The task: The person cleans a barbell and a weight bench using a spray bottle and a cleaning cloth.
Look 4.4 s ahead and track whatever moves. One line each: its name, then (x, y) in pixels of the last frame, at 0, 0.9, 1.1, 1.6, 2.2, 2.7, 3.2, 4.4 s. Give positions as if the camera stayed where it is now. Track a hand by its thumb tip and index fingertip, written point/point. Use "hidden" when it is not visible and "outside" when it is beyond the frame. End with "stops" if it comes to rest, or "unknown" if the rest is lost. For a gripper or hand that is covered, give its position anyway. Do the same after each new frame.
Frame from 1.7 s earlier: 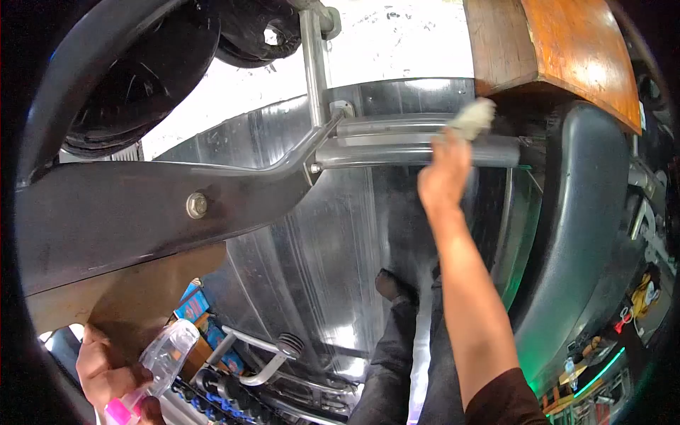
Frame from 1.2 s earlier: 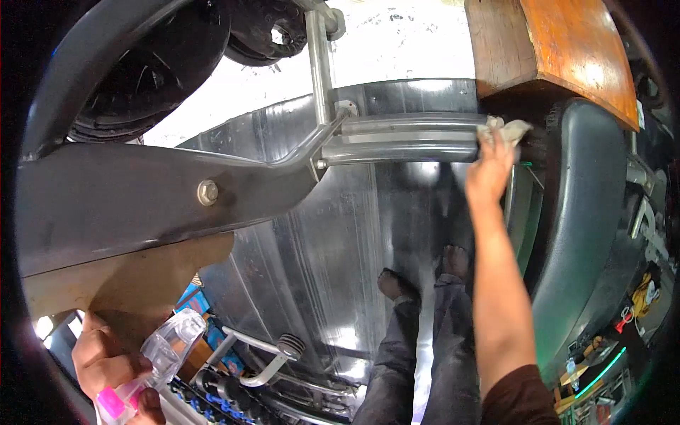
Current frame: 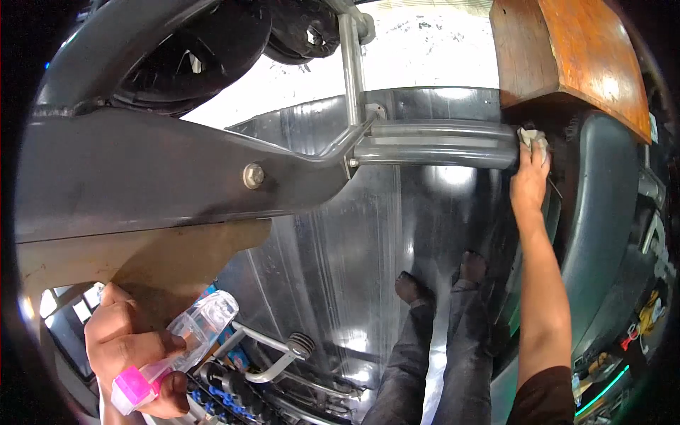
clear spray bottle with pink nozzle: (178, 348) (147, 363) (133, 367) hidden outside outside (82, 336) (144, 383)
beige cleaning cloth: (533, 142) (432, 294) (407, 338) outside hidden hidden hidden (163, 186)
left hand: (186, 373)/(170, 345) (166, 378)/(151, 349) (152, 387)/(139, 359) unknown
right hand: (523, 164)/(525, 138) (446, 297)/(434, 282) (425, 346)/(414, 326) outside unknown

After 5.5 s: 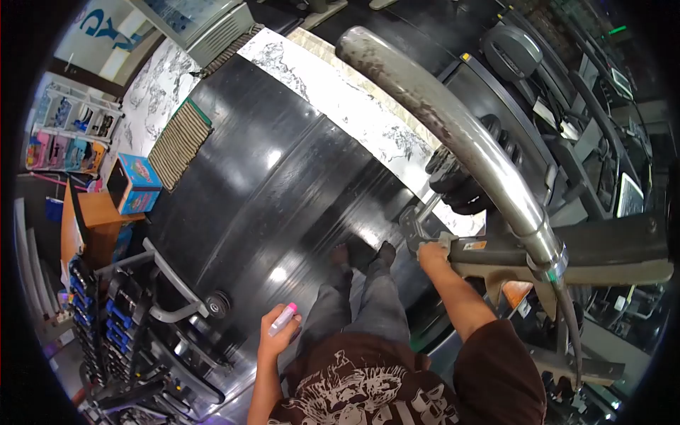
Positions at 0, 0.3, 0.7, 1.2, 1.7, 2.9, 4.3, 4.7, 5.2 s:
clear spray bottle with pink nozzle: (284, 321) (328, 297) (327, 298) (325, 301) (317, 298) (269, 329) (283, 329) (299, 331) (323, 345)
beige cleaning cloth: (440, 243) (417, 250) (411, 241) (406, 241) (410, 239) (497, 252) (508, 338) (609, 242) (581, 227)
left hand: (299, 316)/(297, 316) (339, 297)/(334, 295) (336, 295)/(332, 293) (334, 299)/(329, 295) (327, 295)/(323, 290) (286, 329)/(283, 324) (302, 330)/(303, 323) (320, 330)/(319, 324) (342, 342)/(341, 337)
right hand: (425, 252)/(427, 252) (421, 253)/(425, 245) (406, 244)/(409, 241) (411, 243)/(418, 239) (401, 250)/(406, 248) (480, 264)/(486, 252) (526, 343)/(526, 333) (591, 249)/(593, 245) (558, 242)/(556, 236)

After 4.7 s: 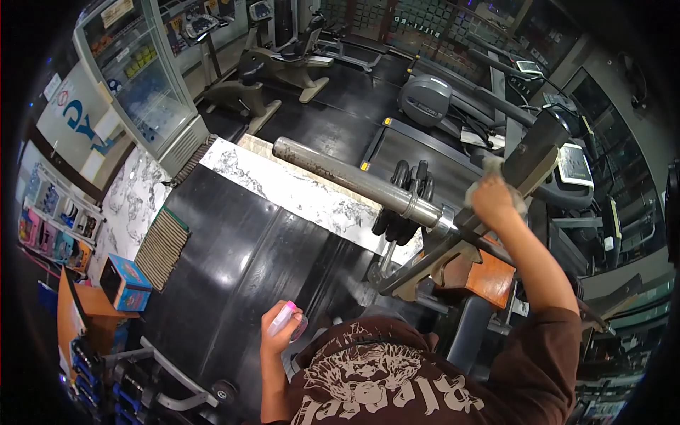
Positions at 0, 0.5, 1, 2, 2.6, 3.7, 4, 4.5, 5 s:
clear spray bottle with pink nozzle: (286, 320) (304, 329) (322, 331) (356, 392) outside hidden hidden hidden outside
beige cleaning cloth: (493, 187) (473, 194) (482, 186) (513, 269) (413, 421) outside outside outside outside
left hand: (299, 316)/(298, 313) (317, 323)/(316, 320) (334, 326)/(331, 321) (370, 387)/(366, 383) outside unknown
right hand: (479, 200)/(484, 198) (459, 214)/(458, 212) (468, 211)/(465, 205) (527, 280)/(513, 276) (413, 420)/(409, 415) outside outside outside outside

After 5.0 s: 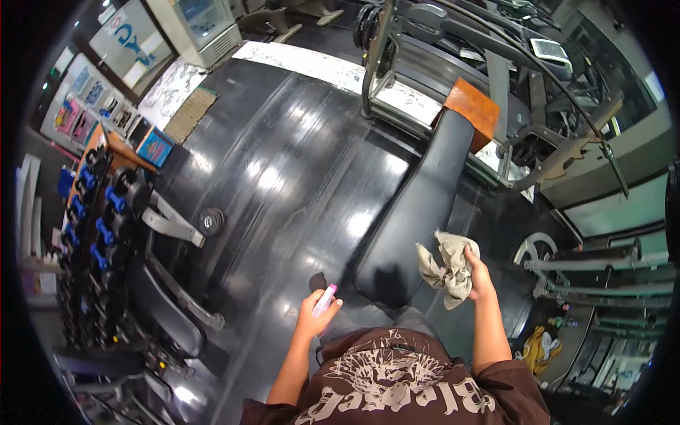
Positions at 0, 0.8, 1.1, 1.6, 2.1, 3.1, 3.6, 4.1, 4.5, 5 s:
clear spray bottle with pink nozzle: (324, 302) (401, 326) (406, 315) (408, 305) (407, 324) (396, 341) (403, 336) (403, 336) (403, 335) (399, 329)
beige cleaning cloth: (447, 268) (472, 273) (457, 251) (401, 214) (388, 228) (374, 257) (362, 266) (353, 263) (392, 300) (356, 266)
left hand: (340, 302)/(333, 301) (409, 320)/(404, 324) (409, 308)/(408, 313) (406, 296)/(406, 299) (407, 317)/(404, 318) (393, 337)/(393, 337) (402, 331)/(400, 332) (404, 331)/(401, 332) (404, 327)/(401, 328) (401, 320)/(397, 323)
right hand: (466, 245)/(452, 248) (473, 259)/(466, 263) (455, 239)/(451, 245) (404, 221)/(404, 216) (394, 234)/(393, 224) (381, 270)/(377, 262) (367, 274)/(362, 269) (370, 261)/(362, 260) (399, 290)/(391, 293) (361, 267)/(359, 260)

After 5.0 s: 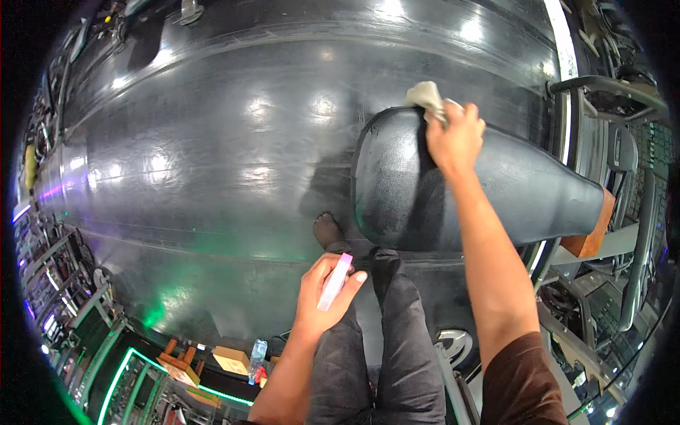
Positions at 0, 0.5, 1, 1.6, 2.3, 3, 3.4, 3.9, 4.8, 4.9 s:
clear spray bottle with pink nozzle: (335, 282) (316, 301) (321, 322) (389, 341) (577, 330) (572, 313) (572, 321) (533, 307) (472, 326) (467, 323)
beige cleaning cloth: (429, 102) (360, 208) (360, 180) (405, 207) (500, 164) (522, 152) (509, 162) (506, 202) (557, 160) (548, 161)
left hand: (361, 274)/(347, 269) (333, 294)/(322, 286) (351, 327)/(329, 302) (426, 360)/(397, 320) (586, 342)/(577, 332) (573, 336)/(585, 306) (572, 355)/(588, 318) (542, 305)/(540, 293) (483, 316)/(473, 312) (479, 312)/(469, 309)
right hand: (435, 115)/(444, 105) (368, 242)/(366, 233) (376, 217)/(363, 202) (423, 237)/(413, 218) (511, 191)/(515, 168) (518, 179)/(525, 159) (519, 182)/(526, 160) (517, 218)/(522, 198) (552, 182)/(553, 165) (531, 185)/(534, 170)

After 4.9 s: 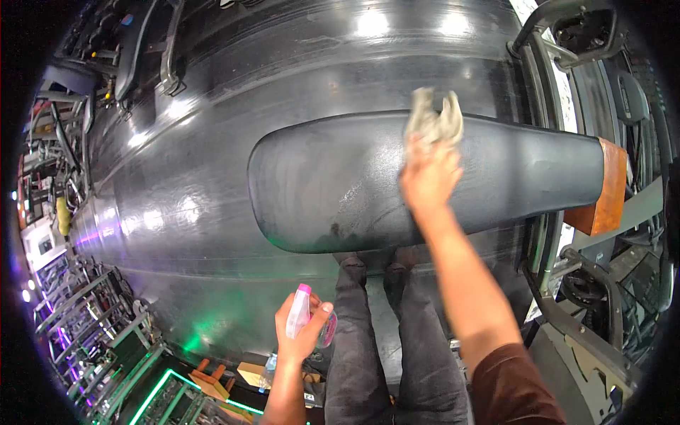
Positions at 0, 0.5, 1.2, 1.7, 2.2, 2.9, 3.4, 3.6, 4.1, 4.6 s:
clear spray bottle with pink nozzle: (309, 316) (257, 300) (232, 292) (229, 284) (240, 274) (424, 303) (385, 308) (356, 304) (286, 290) (265, 278)
beige cleaning cloth: (433, 121) (452, 116) (453, 119) (390, 165) (299, 209) (545, 166) (496, 163) (551, 150) (468, 162) (349, 215)
left hand: (326, 308)/(316, 303) (274, 292)/(267, 287) (249, 285)/(244, 281) (245, 278)/(240, 273) (260, 267)/(254, 263) (452, 301)/(440, 300) (402, 297)/(394, 294) (375, 293)/(366, 290) (306, 278)/(299, 276) (284, 267)/(277, 265)
right hand: (415, 158)/(415, 139) (449, 142)/(451, 122) (439, 139)/(444, 126) (409, 193)/(403, 181) (310, 241)/(301, 228) (538, 179)/(546, 165) (518, 183)/(509, 177) (533, 169)/(541, 153) (486, 197)/(479, 185) (355, 256)/(355, 248)

